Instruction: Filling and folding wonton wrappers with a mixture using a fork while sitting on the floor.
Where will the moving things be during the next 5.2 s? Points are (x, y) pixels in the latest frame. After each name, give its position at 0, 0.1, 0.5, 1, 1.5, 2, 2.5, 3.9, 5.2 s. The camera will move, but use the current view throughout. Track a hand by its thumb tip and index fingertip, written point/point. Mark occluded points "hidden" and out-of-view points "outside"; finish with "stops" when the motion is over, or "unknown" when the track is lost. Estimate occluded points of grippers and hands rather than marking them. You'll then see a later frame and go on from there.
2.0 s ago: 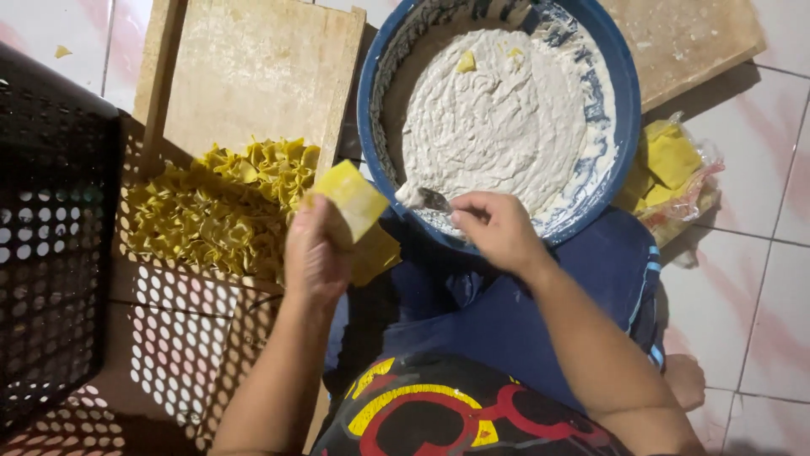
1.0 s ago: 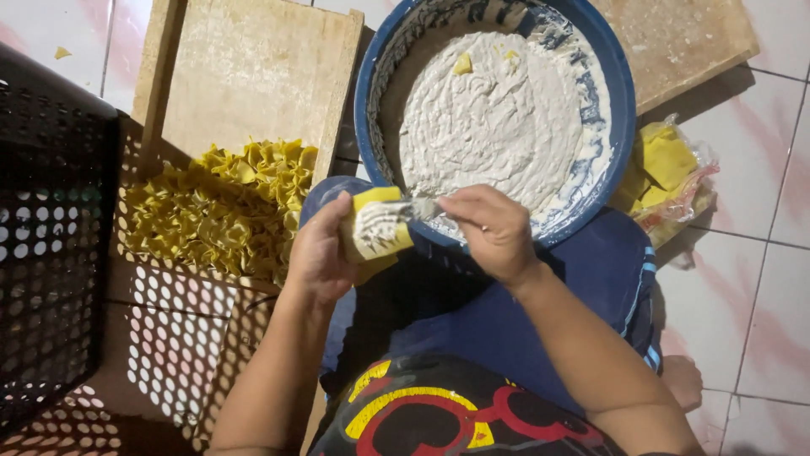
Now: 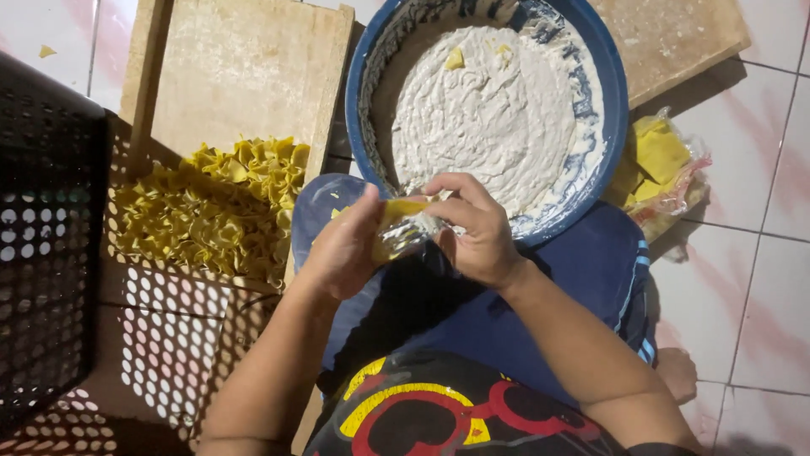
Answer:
metal fork: (428, 225) (429, 229) (460, 223) (430, 248) (476, 203) (443, 229) (456, 198) (478, 210) (418, 213)
yellow wonton wrapper: (397, 220) (399, 224) (405, 223) (407, 231) (422, 228) (430, 225) hidden hidden hidden
yellow wonton wrapper: (340, 237) (340, 237) (340, 237) (340, 237) (340, 237) (340, 237) (340, 237) (364, 229) (386, 206)
left hand: (364, 183)/(411, 199) (388, 190)/(415, 208) (395, 221)/(414, 210) (414, 240)/(415, 220) (415, 231)/(412, 211) (428, 240)/(431, 220) (289, 187)/(279, 171) (366, 271)/(367, 262) (348, 192)/(372, 189)
right hand: (420, 230)/(415, 213) (413, 232)/(415, 212) (436, 213)/(434, 209) (421, 234)/(410, 231) (443, 220)/(442, 218) (433, 225)/(430, 220) (448, 213)/(449, 208) (495, 217)/(495, 223) (441, 221)/(432, 212)

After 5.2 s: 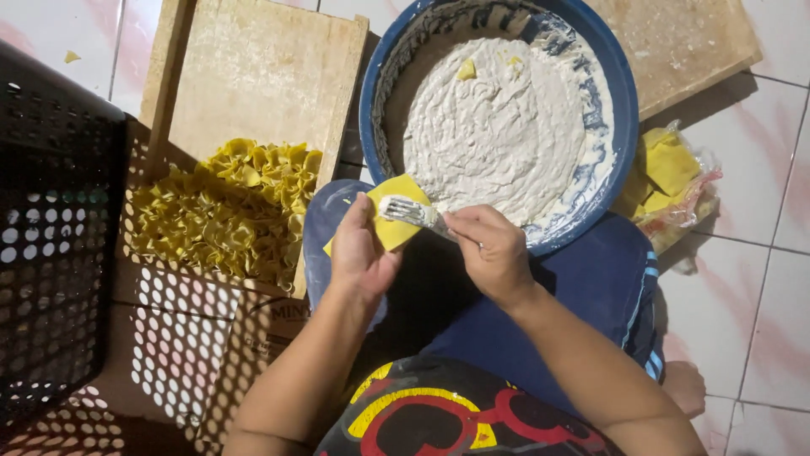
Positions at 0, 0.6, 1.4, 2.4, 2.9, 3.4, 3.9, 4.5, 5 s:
metal fork: (427, 218) (471, 206) (439, 236) (447, 217) (455, 224) (464, 235) (446, 251) (473, 228) (430, 223)
yellow wonton wrapper: (396, 212) (359, 206) (420, 254) (375, 204) (432, 246) (447, 242) (444, 236) (462, 224) (419, 232)
left hand: (357, 196)/(381, 194) (315, 190)/(340, 188) (390, 201)/(404, 221) (320, 178)/(358, 178) (415, 190)/(434, 208) (424, 228)/(433, 211) (433, 232)/(434, 221) (442, 234)/(437, 216) (424, 243)/(420, 223)
right hand: (450, 227)/(441, 217) (494, 219)/(487, 222) (459, 232)/(453, 228) (453, 221)/(445, 202) (437, 230)/(439, 212) (448, 235)/(445, 225) (448, 234)/(437, 227) (439, 241)/(455, 224) (434, 231)/(432, 223)

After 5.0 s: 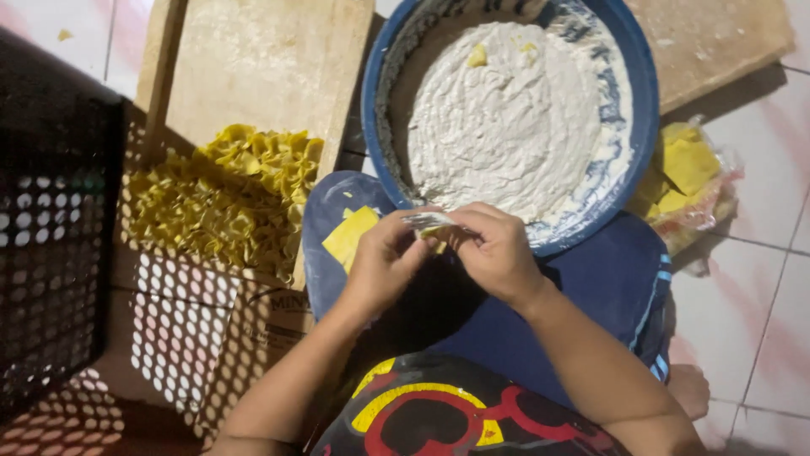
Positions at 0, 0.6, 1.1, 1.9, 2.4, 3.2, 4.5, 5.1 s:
metal fork: (439, 220) (442, 205) (438, 204) (447, 199) (444, 199) (442, 210) (419, 208) (422, 214)
yellow wonton wrapper: (433, 233) (163, 142) hidden hidden hidden hidden hidden hidden
yellow wonton wrapper: (351, 237) (351, 237) (351, 237) (364, 236) (370, 238) (347, 206) (396, 197) (392, 200)
left hand: (432, 240)/(428, 220) (163, 135)/(159, 139) (199, 149)/(203, 145) (393, 262)/(389, 260) (366, 240)/(366, 244) (335, 182)/(346, 189) (359, 179)/(383, 182) (375, 174)/(404, 189)
right hand: (443, 229)/(441, 220) (447, 207)/(444, 197) (449, 205)/(442, 198) (468, 211)/(459, 205) (468, 203)/(456, 201) (459, 223)/(453, 215) (438, 216)/(428, 204) (424, 204)/(420, 205)

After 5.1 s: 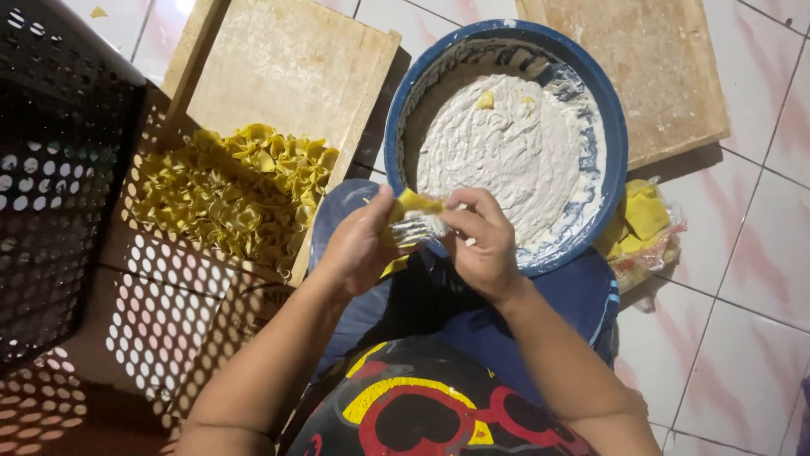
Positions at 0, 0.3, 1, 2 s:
metal fork: (430, 228) (440, 221) (433, 248) (433, 228)
yellow wonton wrapper: (409, 212) (408, 237) (417, 229) (429, 221)
left hand: (385, 187)/(405, 204) (410, 196)/(429, 210) (421, 232)/(422, 221) (426, 241)/(428, 226)
right hand: (433, 219)/(430, 219) (421, 230)/(428, 211) stops

